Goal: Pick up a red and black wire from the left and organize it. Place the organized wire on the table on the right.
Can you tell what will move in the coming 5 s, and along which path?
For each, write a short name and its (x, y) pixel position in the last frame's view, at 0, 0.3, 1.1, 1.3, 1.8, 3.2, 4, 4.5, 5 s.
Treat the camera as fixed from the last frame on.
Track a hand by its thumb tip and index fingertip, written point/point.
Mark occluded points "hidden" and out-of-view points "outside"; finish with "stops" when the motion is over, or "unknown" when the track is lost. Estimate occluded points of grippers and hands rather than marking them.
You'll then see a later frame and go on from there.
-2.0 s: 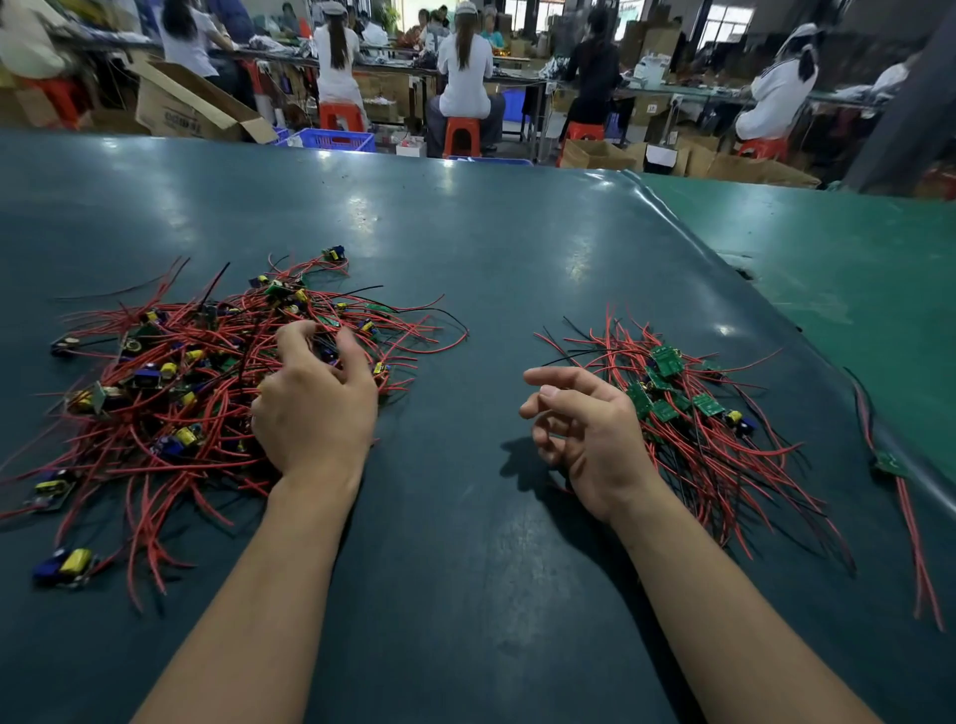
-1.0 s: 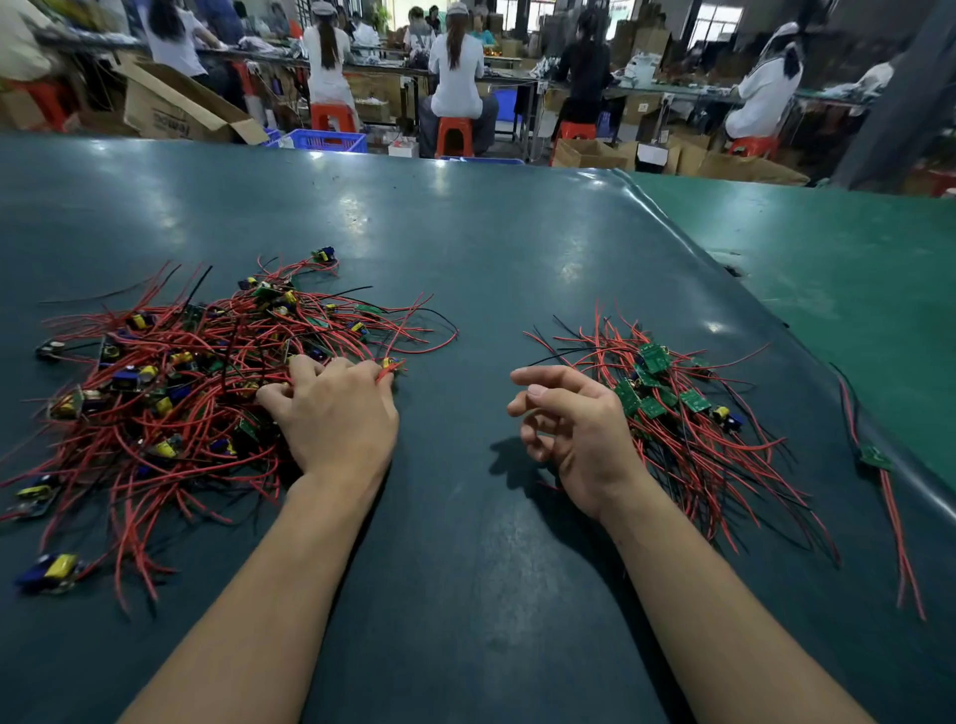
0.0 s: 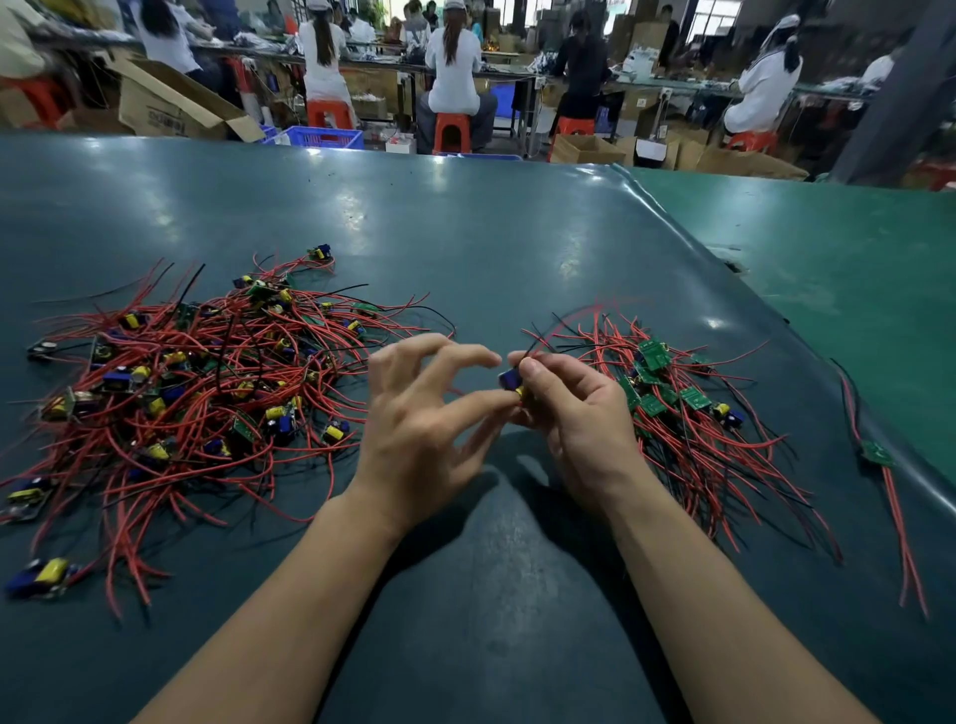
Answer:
small circuit board with red and black wires: (512, 381) (540, 361) (508, 402) (517, 407) (507, 403) (483, 430) (488, 449) (488, 455) (466, 428)
left hand: (508, 399)/(511, 396) (509, 392)/(473, 409) (503, 392)/(508, 404) (514, 405)/(515, 414) (511, 393)/(513, 410) (500, 372)/(519, 413) (502, 423)/(521, 437) (508, 436)/(525, 450) (490, 384)/(504, 380)
right hand: (518, 366)/(509, 362) (553, 347)/(556, 350) (538, 363)/(524, 366) (553, 379)/(540, 328) (585, 349)/(583, 329) (512, 370)/(505, 391) (536, 371)/(522, 348) (579, 353)/(566, 340) (489, 393)/(493, 429)

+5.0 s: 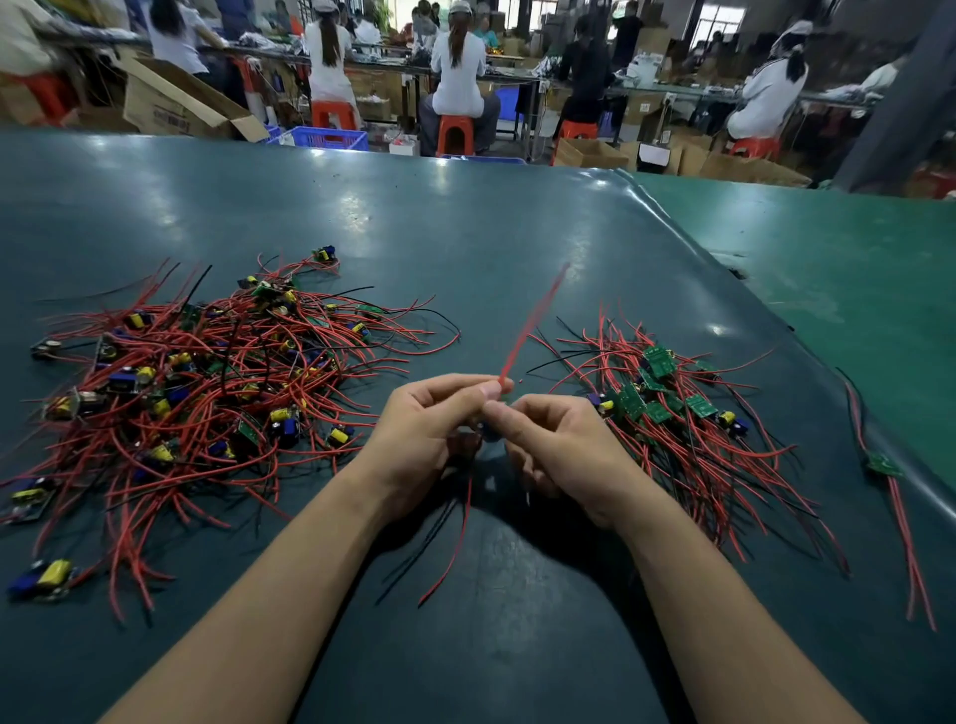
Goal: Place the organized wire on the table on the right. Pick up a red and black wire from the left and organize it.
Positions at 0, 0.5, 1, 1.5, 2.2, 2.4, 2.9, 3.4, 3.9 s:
small circuit board with red and black wires: (472, 433) (694, 356) hidden hidden hidden hidden hidden hidden hidden
small circuit board with red and black wires: hidden hidden hidden (392, 335) (497, 386) (508, 394) (499, 391) (497, 390) (508, 399)
left hand: (497, 389)/(511, 385) (400, 336)/(411, 349) (334, 375)/(321, 358) (402, 334)/(387, 318) (499, 403)/(502, 396) (500, 407)/(506, 400) (500, 400)/(508, 410) (508, 415)/(492, 393) (518, 424)/(503, 411)
right hand: (496, 398)/(499, 435) (639, 342)/(622, 344) (548, 380)/(532, 386) (496, 402)/(492, 386) (510, 395)/(504, 384) (497, 405)/(499, 377) (504, 401)/(502, 390) (515, 383)/(507, 386) (514, 381)/(503, 389)

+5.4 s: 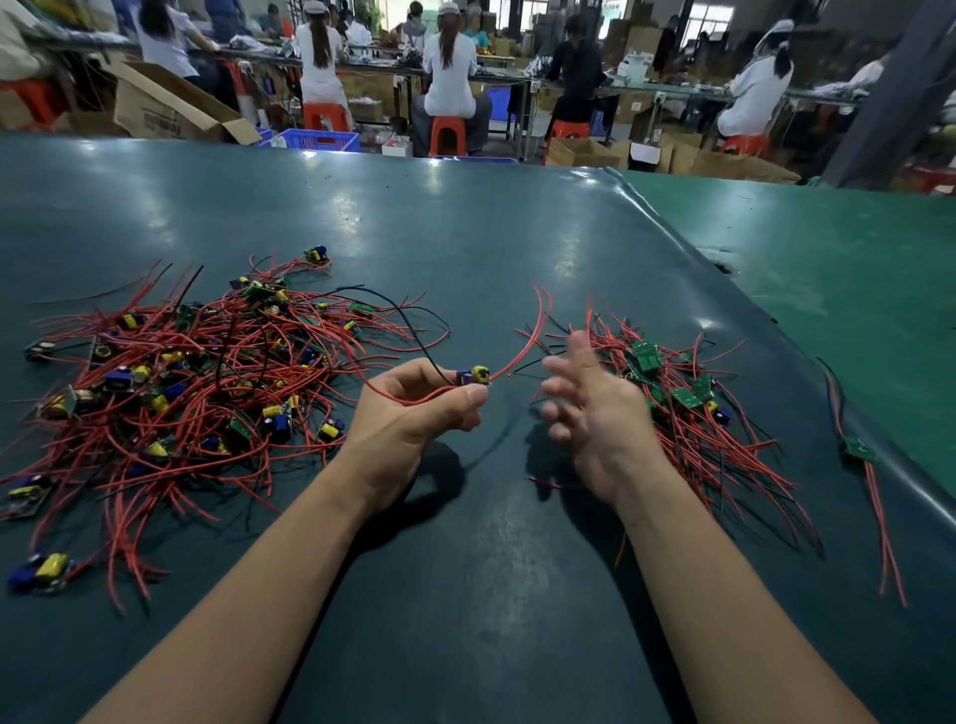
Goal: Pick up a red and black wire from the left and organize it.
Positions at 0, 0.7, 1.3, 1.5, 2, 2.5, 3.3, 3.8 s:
small circuit board with red and black wires: (474, 376) (430, 355) (489, 393) (488, 407) (483, 432) (479, 433) (463, 449) (464, 453)
left hand: (491, 403)/(473, 394) (423, 350)/(410, 356) (485, 395)/(501, 395) (486, 407)/(508, 408) (510, 410)/(513, 442) (503, 408)/(506, 442) (494, 428)/(490, 464) (498, 435)/(491, 470)
right hand: (562, 336)/(541, 366) (532, 374)/(527, 396) (502, 378)/(490, 406) (500, 391)/(474, 388) (505, 377)/(469, 374) (519, 361)/(499, 373) (554, 346)/(547, 365) (550, 349)/(562, 365)

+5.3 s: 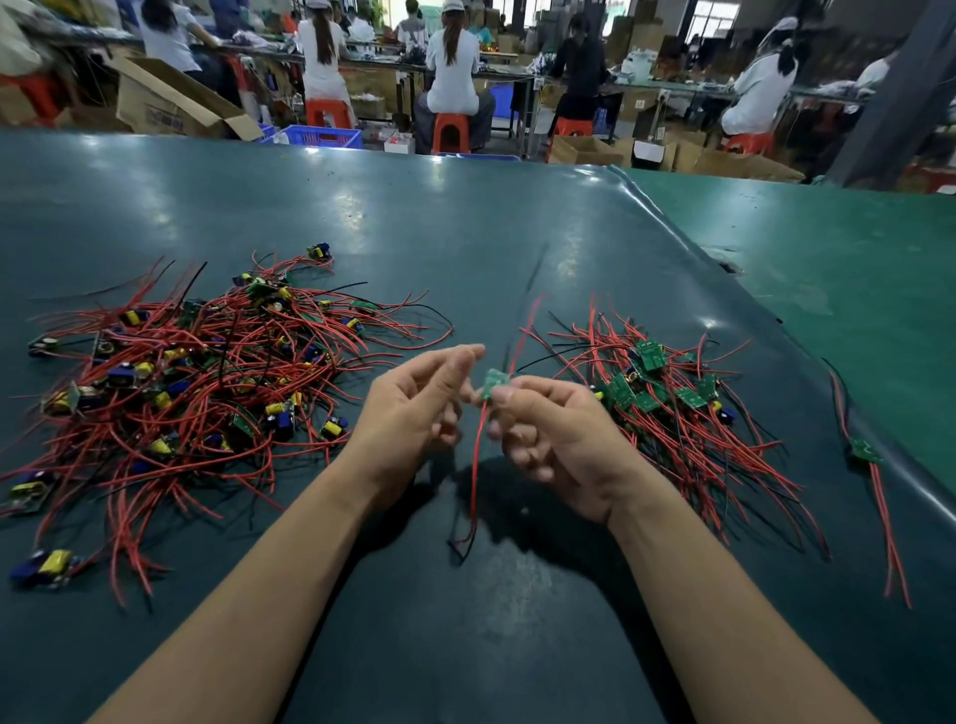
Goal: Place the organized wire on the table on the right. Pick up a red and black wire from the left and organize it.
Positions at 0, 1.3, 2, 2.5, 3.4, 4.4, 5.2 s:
small circuit board with red and black wires: hidden hidden (507, 375) (482, 383) (485, 363) (508, 385) (512, 389)
left hand: (467, 359)/(492, 363) (306, 366)/(298, 354) (472, 381)/(490, 367) (502, 388)/(490, 382) (477, 372)/(480, 357) (502, 399)/(503, 385) (505, 404)/(509, 391)
right hand: (492, 394)/(490, 401) (571, 353)/(548, 360) (510, 359)/(484, 374) (497, 374)/(497, 371) (517, 365)/(523, 371) (525, 357)/(522, 380) (555, 347)/(555, 338)

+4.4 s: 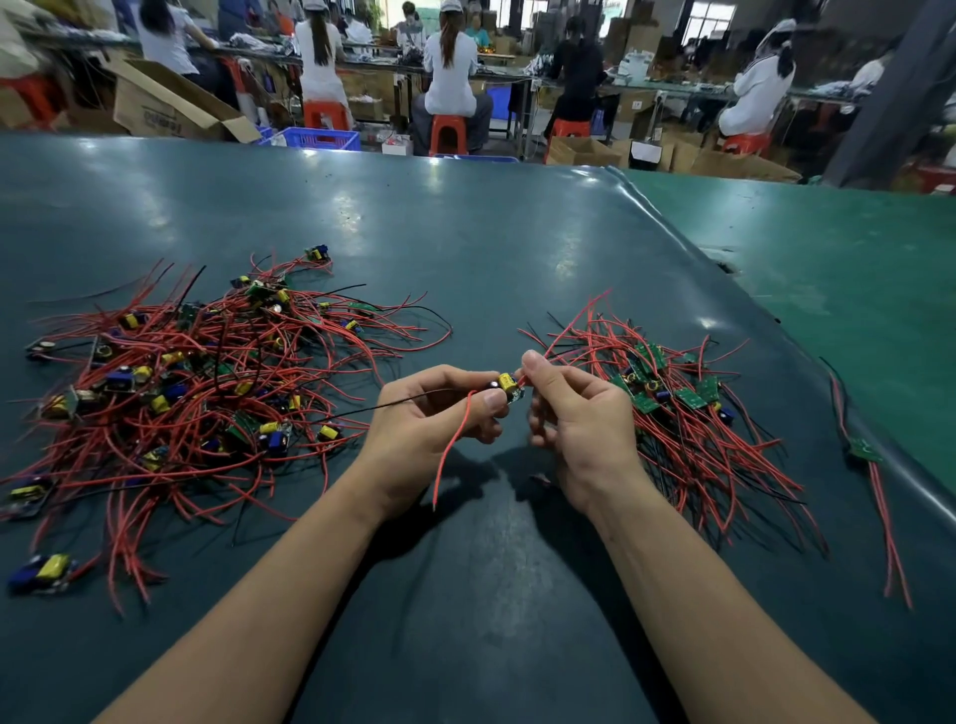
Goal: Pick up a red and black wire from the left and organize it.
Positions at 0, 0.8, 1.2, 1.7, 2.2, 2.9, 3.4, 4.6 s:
small circuit board with red and black wires: (506, 387) (511, 391) (505, 398) (438, 350) (487, 399) (503, 439) (493, 436) (474, 413)
left hand: (501, 401)/(502, 386) (504, 406)/(508, 393) (502, 410)/(501, 398) (426, 343)/(440, 337) (486, 372)/(491, 397) (509, 405)/(511, 426) (512, 405)/(516, 437) (468, 362)/(483, 386)
right hand: (523, 358)/(520, 382) (554, 348)/(553, 339) (584, 346)/(593, 324) (550, 385)/(559, 343) (507, 376)/(485, 403) (496, 386)/(491, 396) (520, 370)/(510, 362) (487, 393)/(492, 435)

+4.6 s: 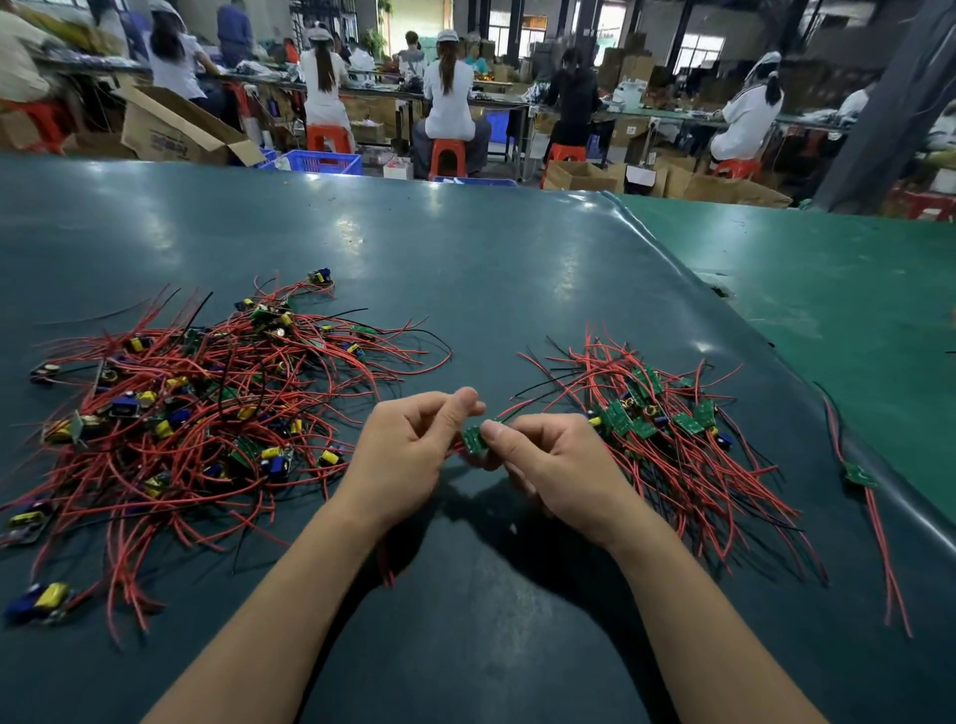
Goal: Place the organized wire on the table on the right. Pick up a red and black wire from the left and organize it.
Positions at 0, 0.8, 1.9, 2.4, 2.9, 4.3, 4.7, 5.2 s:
small circuit board with red and black wires: (390, 445) (390, 445) (511, 407) (489, 404) (473, 392) (490, 433) (498, 433) (458, 383)
left hand: (468, 390)/(483, 413) (381, 377)/(370, 387) (482, 419)/(496, 408) (479, 396)/(488, 420) (463, 388)/(467, 402) (508, 433)/(491, 441) (506, 432)/(482, 450) (466, 385)/(448, 404)
right hand: (486, 420)/(492, 463) (650, 377)/(628, 392) (521, 393)/(512, 402) (504, 403)/(498, 400) (591, 363)/(584, 379) (502, 407)/(486, 414) (565, 374)/(539, 388) (607, 367)/(586, 379)

